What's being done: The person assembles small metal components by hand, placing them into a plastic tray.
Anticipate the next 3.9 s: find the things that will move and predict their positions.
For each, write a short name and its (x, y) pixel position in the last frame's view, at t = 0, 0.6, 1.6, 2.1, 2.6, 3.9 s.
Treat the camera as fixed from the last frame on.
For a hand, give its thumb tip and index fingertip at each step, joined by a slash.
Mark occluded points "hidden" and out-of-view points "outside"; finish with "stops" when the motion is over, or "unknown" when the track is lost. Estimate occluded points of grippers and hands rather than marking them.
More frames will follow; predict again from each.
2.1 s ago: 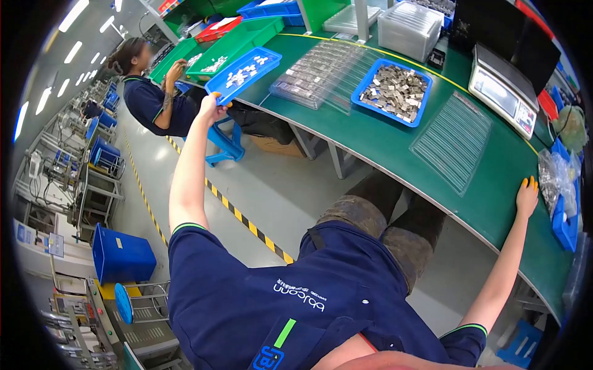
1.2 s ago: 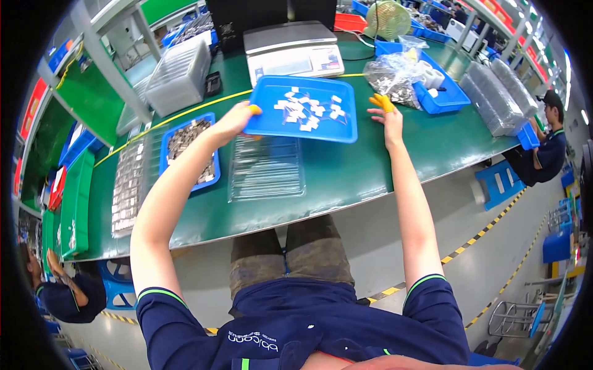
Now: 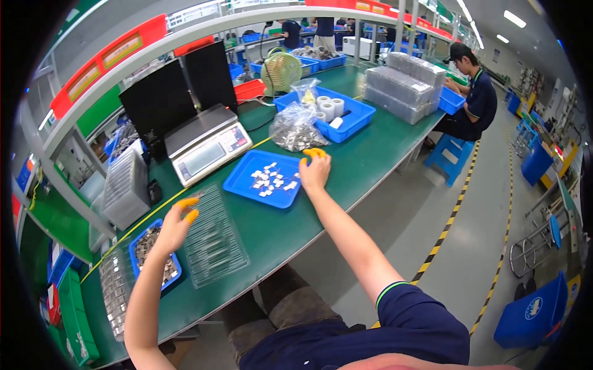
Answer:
clear ribbed plastic lid: (131, 292) (131, 292) (131, 292) (129, 291) (125, 295) (107, 352)
left hand: (195, 214)/(194, 202) (128, 334)/(114, 333) (161, 318)/(129, 328) (177, 318)/(154, 325) (169, 318)/(148, 320) (132, 368)/(131, 368)
right hand: (303, 159)/(307, 153) (170, 167)/(159, 165) (129, 243)/(132, 232) (132, 242)/(132, 234) (128, 241)/(127, 237) (126, 249)/(126, 247)

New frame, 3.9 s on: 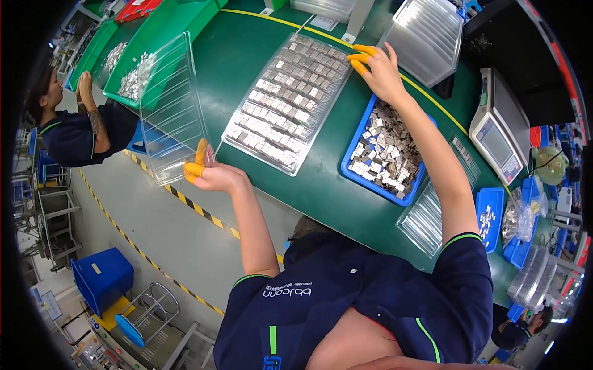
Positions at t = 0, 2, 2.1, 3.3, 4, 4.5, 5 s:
clear ribbed plastic lid: (172, 109) (186, 104) (187, 104) (187, 103) (199, 111) (284, 116) (286, 104)
left hand: (195, 164)/(190, 156) (191, 160)/(187, 153) (191, 161)/(187, 153) (200, 159)/(186, 152) (201, 169)/(194, 161) (260, 171)/(258, 155) (277, 155)/(248, 149)
right hand: (356, 63)/(353, 57) (352, 43)/(348, 34) (356, 46)/(351, 38) (368, 53)/(360, 48) (366, 80)/(355, 68) (351, 57)/(362, 36) (338, 55)/(344, 40)

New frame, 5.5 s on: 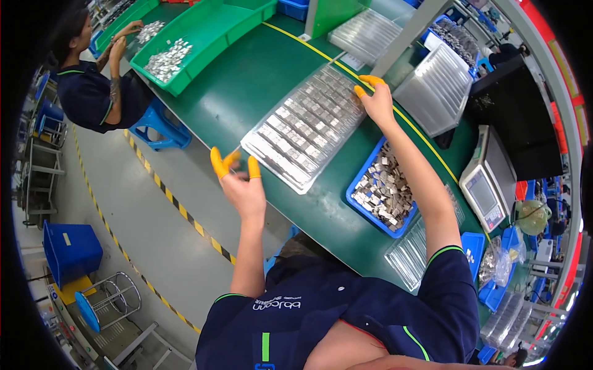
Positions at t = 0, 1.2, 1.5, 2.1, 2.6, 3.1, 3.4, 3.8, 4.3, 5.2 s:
clear ribbed plastic lid: (308, 127) (311, 122) (323, 125) stops
clear grooved tray with one row of parts: (419, 242) (419, 242) (419, 242) (419, 242) (424, 238) (415, 248) (414, 253) (413, 252) (413, 253) (419, 248)
left hand: (258, 160)/(225, 148) (305, 135)/(286, 111) (303, 133)/(283, 109) (421, 227)/(439, 202) (395, 277)/(417, 260) (386, 294)/(410, 277) (381, 301)/(404, 288) (378, 301)/(400, 290) (376, 300)/(383, 287) (380, 299)/(398, 286)
right hand: (356, 88)/(362, 77) (334, 85)/(337, 78) (378, 131)/(371, 125) outside/(516, 351) (499, 353)/(525, 326) (446, 226)/(456, 216) (439, 226)/(449, 216) (439, 227)/(445, 220) (438, 227)/(444, 220) (475, 240)/(482, 237)

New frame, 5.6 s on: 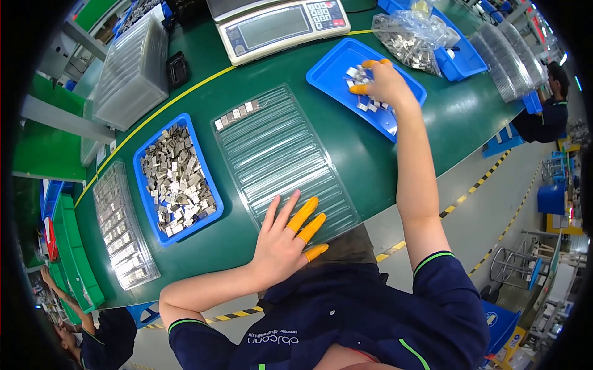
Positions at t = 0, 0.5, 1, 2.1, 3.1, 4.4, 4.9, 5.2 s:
small metal shell: hidden hidden hidden (173, 148) (180, 144) (244, 177) (248, 172) (235, 176)
small white wired part: hidden hidden hidden (330, 52) (269, 110) (249, 174) (249, 167) (242, 173)
left hand: (320, 246)/(320, 217) (304, 229)/(299, 190) (184, 160)/(167, 147) (170, 156)/(164, 151) (179, 155)/(173, 141) (248, 187)/(237, 171) (246, 186)/(238, 174) (231, 186)/(225, 176)
right hand: (356, 92)/(365, 67) (383, 69)/(384, 60) (360, 78)/(356, 67) (328, 52)/(331, 33) (274, 118)/(272, 107) (259, 179)/(250, 164) (253, 172)/(250, 161) (247, 180)/(245, 168)

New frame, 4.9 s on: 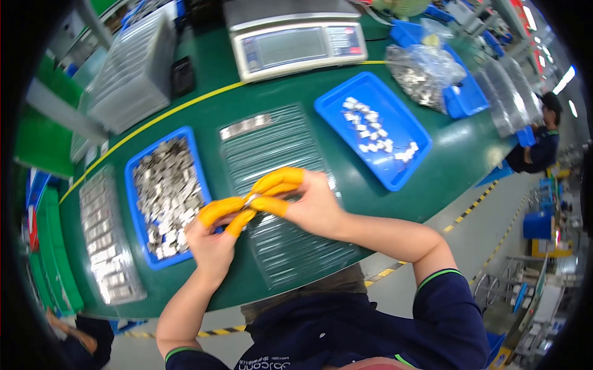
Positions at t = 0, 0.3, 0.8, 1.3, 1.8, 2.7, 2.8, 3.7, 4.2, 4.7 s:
small metal shell: (247, 202) (237, 205) (242, 200) (238, 201) (251, 220) (254, 175) (265, 141) (266, 127) stops
small white wired part: (252, 198) (244, 203) (250, 194) (256, 191) (266, 213) hidden hidden hidden hidden hidden
left hand: (245, 216)/(238, 203) (229, 214)/(223, 204) (230, 210)/(226, 195) (239, 210)/(234, 192) (247, 222)/(245, 206) (256, 214)/(252, 193) (268, 222)/(264, 196) (271, 231)/(271, 213) (266, 226)/(267, 212) (262, 220)/(261, 211)
right hand: (256, 205)/(253, 191) (249, 212)/(247, 198) (258, 199)/(254, 187) (263, 196)/(258, 185) (270, 219)/(259, 204) (272, 164)/(268, 152) (281, 136)/(279, 125) (286, 123)/(285, 112) (286, 124)/(284, 112) (280, 127)/(280, 116)

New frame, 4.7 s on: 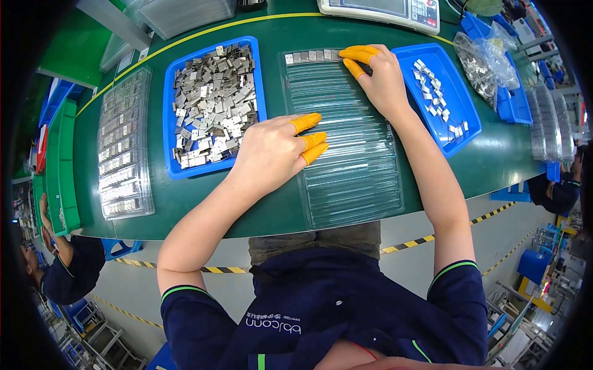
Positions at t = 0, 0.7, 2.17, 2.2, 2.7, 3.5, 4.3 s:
small metal shell: hidden hidden hidden hidden (223, 77) (233, 77) (302, 110)
small white wired part: hidden hidden hidden hidden hidden (456, 42) (309, 100)
left hand: (316, 146)/(317, 136) (309, 140)/(309, 132) (218, 83)/(215, 66) (218, 83)/(214, 68) (211, 92)/(206, 82) (226, 84)/(224, 72) (294, 119)/(294, 101)
right hand: (352, 65)/(354, 55) (360, 63)/(359, 50) (537, 98)/(536, 68) (489, 65)/(494, 44) (419, 81)/(417, 69) (460, 51)/(466, 39) (320, 105)/(312, 96)

